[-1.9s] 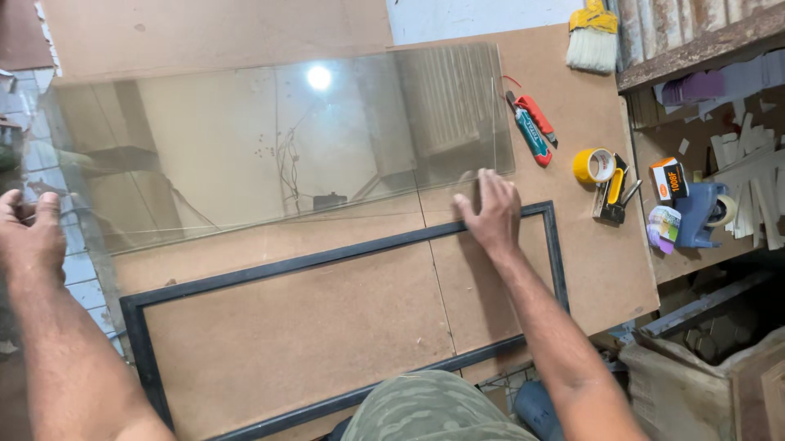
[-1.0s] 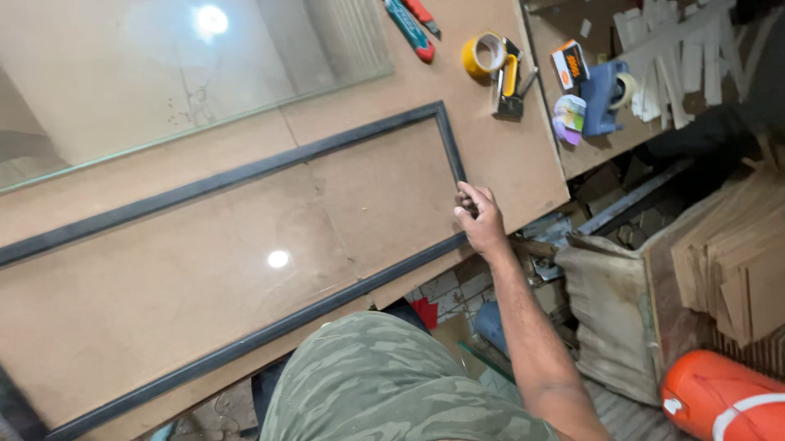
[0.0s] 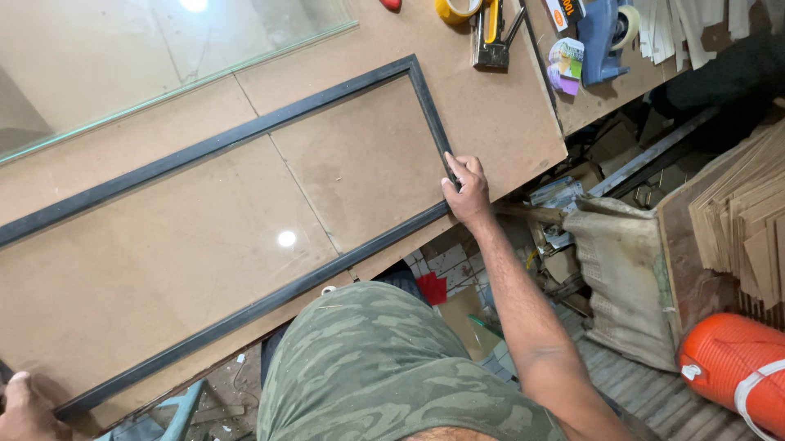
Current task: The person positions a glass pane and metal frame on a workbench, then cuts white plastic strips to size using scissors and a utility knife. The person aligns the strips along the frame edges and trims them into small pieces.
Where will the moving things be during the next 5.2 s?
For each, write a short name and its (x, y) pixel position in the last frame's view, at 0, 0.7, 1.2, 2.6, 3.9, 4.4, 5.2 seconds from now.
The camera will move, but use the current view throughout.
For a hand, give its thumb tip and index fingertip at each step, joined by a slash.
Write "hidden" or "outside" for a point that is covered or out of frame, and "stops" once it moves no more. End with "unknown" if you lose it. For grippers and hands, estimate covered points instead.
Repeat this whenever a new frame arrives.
clear glass pane: (233, 233) (242, 229) (254, 215) (306, 177) stops
dark rectangular frame: (233, 233) (237, 232) (248, 219) (312, 172) stops
left hand: (23, 371)/(11, 372) outside (37, 378)/(9, 387) (348, 132)/(323, 101) unknown
right hand: (441, 177)/(442, 148) (427, 182)/(424, 150) (440, 186)/(448, 158) (624, 104)/(635, 96) (666, 44)/(686, 35) (691, 31)/(683, 26) outside

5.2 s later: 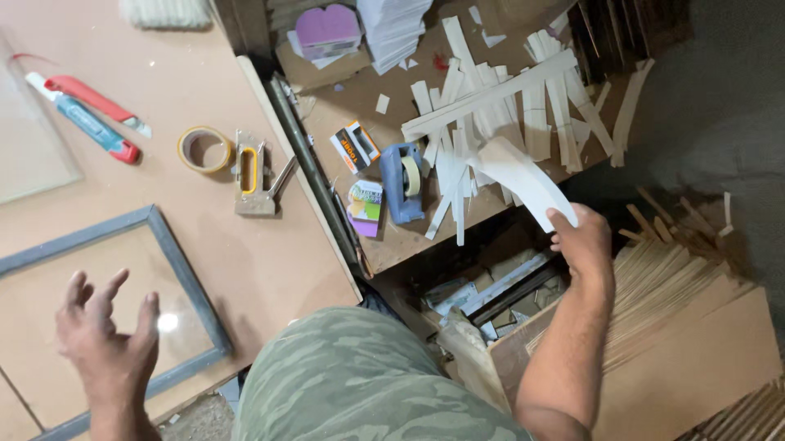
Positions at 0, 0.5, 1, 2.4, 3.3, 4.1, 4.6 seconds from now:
bundle of white strips: (525, 181) (432, 234) (69, 402) (207, 393) (223, 391) outside outside
left hand: (152, 304)/(125, 285) (258, 294)/(265, 251) (65, 339)/(109, 306) (244, 401)/(232, 364) (263, 370)/(260, 344) outside outside
right hand: (548, 211)/(550, 209) (497, 298)/(496, 278) (247, 375)/(247, 332) (264, 325)/(256, 305) (242, 332)/(236, 319) outside outside

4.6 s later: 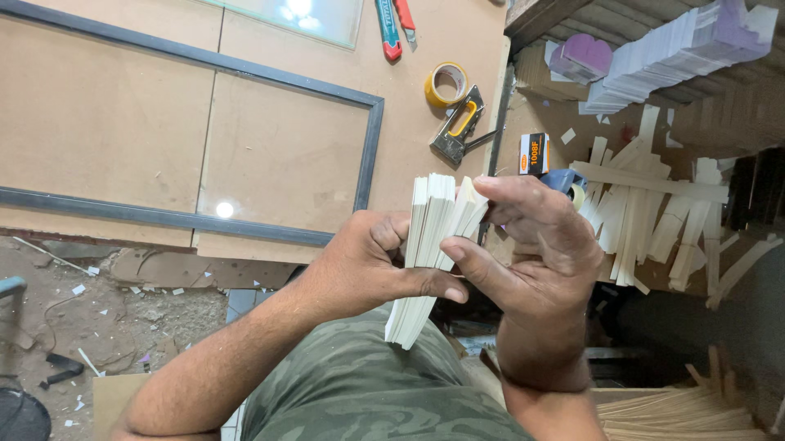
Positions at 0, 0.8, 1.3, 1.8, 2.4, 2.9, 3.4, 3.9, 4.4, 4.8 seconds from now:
bundle of white strips: (429, 247) (400, 223) (411, 190) (431, 280) (421, 271) (437, 244) (436, 248) (410, 203) (418, 186) (425, 161)
left hand: (454, 294)/(455, 260) (430, 216)/(431, 224) (411, 166)/(413, 168) (456, 296)/(425, 276) (451, 307)/(450, 270) (471, 270)/(484, 243) (472, 264)/(474, 243) (438, 213)/(428, 166) (375, 241)/(366, 209) (346, 245)/(343, 218)
right hand: (445, 240)/(488, 183) (596, 234)/(697, 196) (416, 338)/(407, 335) (432, 301)/(461, 259) (424, 295)/(424, 280) (401, 243)/(405, 221) (397, 241)/(395, 222) (441, 238)/(433, 229) (429, 216)/(450, 211) (429, 192)/(444, 192)

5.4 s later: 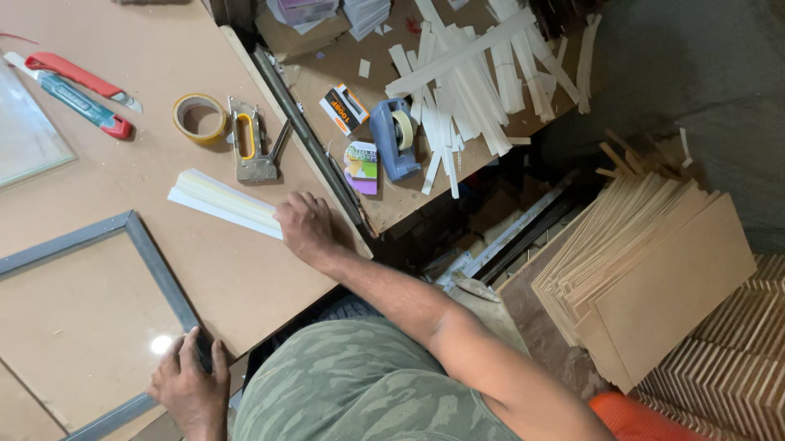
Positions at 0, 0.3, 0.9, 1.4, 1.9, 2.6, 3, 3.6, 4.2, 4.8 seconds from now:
bundle of white strips: (233, 206) (243, 209) (251, 209) stops
single white strip: hidden hidden (205, 282) (142, 342) (160, 355) (136, 436) outside outside outside outside
metal scissors: (351, 203) (351, 203) (351, 203) (351, 203) (352, 197) (359, 200) (363, 214) (364, 215) (392, 266) (270, 253)
left hand: (218, 345)/(196, 335) (223, 337)/(198, 333) (223, 274)/(229, 268) (123, 345)/(116, 324) (150, 348)/(134, 339) outside/(99, 426) outside outside outside/(25, 435) outside/(33, 418)
right hand: (274, 217)/(279, 216) (282, 210)/(290, 210) (383, 110)/(382, 105) (425, 108)/(424, 88) (359, 217)/(368, 210) (357, 232)/(365, 221) (352, 245)/(363, 238) (355, 242)/(364, 255) (393, 296)/(402, 303) (272, 291)/(293, 288)

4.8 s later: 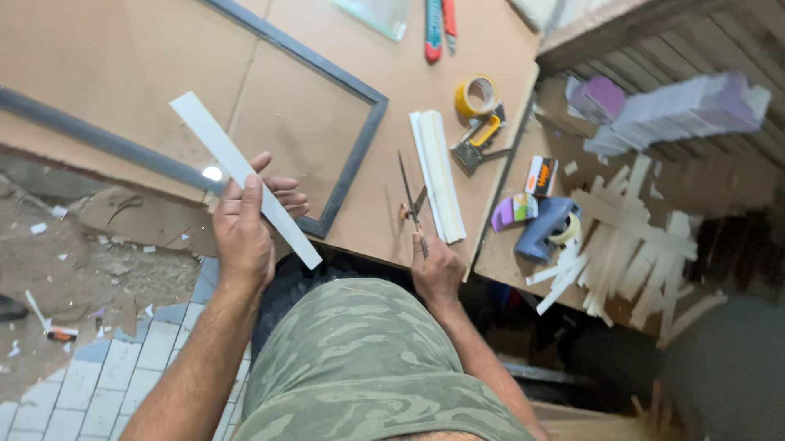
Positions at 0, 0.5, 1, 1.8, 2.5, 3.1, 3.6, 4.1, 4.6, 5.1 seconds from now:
single white strip: (248, 181) (279, 210) (288, 235) (274, 232) (310, 128) (331, 170) (332, 159) stops
metal scissors: (412, 211) (379, 212) stops
left hand: (250, 178)/(263, 155) (284, 214)/(286, 182) (273, 241)/(268, 228) (242, 238)/(236, 229) (344, 186)/(382, 188) (316, 160)/(344, 147) (315, 154)/(344, 135) (316, 165)/(342, 142) (277, 215)/(271, 215) (298, 236)/(299, 236)
right hand: (419, 238)/(426, 250) (374, 234)/(379, 210) (376, 187)/(369, 181) (368, 200)/(364, 198) (363, 222)/(362, 214) (307, 224)/(308, 226) (305, 209)/(309, 214) (334, 181)/(345, 179) (362, 132)/(352, 108) (361, 183)/(377, 149)

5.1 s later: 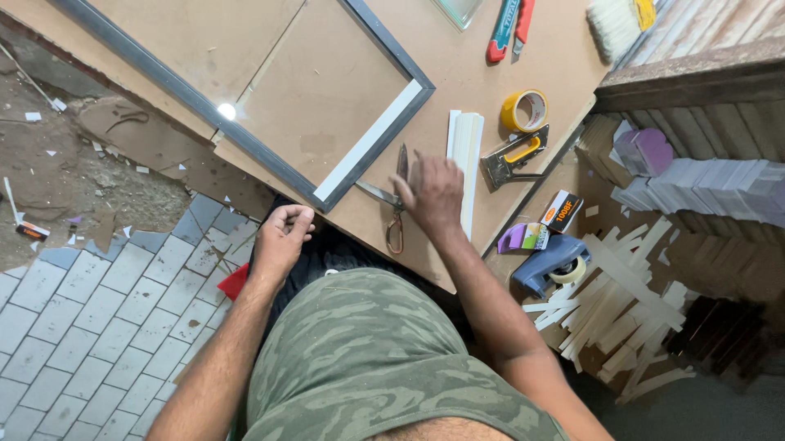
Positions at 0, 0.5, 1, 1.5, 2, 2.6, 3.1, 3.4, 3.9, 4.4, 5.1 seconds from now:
single white strip: (368, 140) (368, 140) (368, 140) (368, 140) (370, 141) (306, 128) (309, 253) (313, 252) (327, 237) (274, 200) (325, 140)
metal scissors: (397, 203) (405, 213) (379, 213) (389, 218) (422, 200) (468, 215) (470, 259) (475, 255) (488, 252) (441, 214) (428, 236)
left hand: (311, 211)/(311, 211) (387, 228)/(384, 226) (381, 201)/(381, 202) (353, 206)/(341, 198) (320, 174)/(319, 162) (367, 180)/(360, 171) (446, 211)/(421, 205) (460, 211)/(432, 205) (477, 204)/(452, 197) (372, 166)/(355, 167) (332, 184)/(327, 179)
right hand: (391, 177)/(417, 148) (395, 227)/(412, 214) (406, 243)/(398, 233) (393, 255)/(392, 250) (418, 240)/(418, 233) (441, 250)/(447, 243) (438, 310)/(455, 285) (440, 295)/(463, 285) (449, 285)/(472, 288) (422, 237)/(436, 247) (362, 177)/(367, 132)

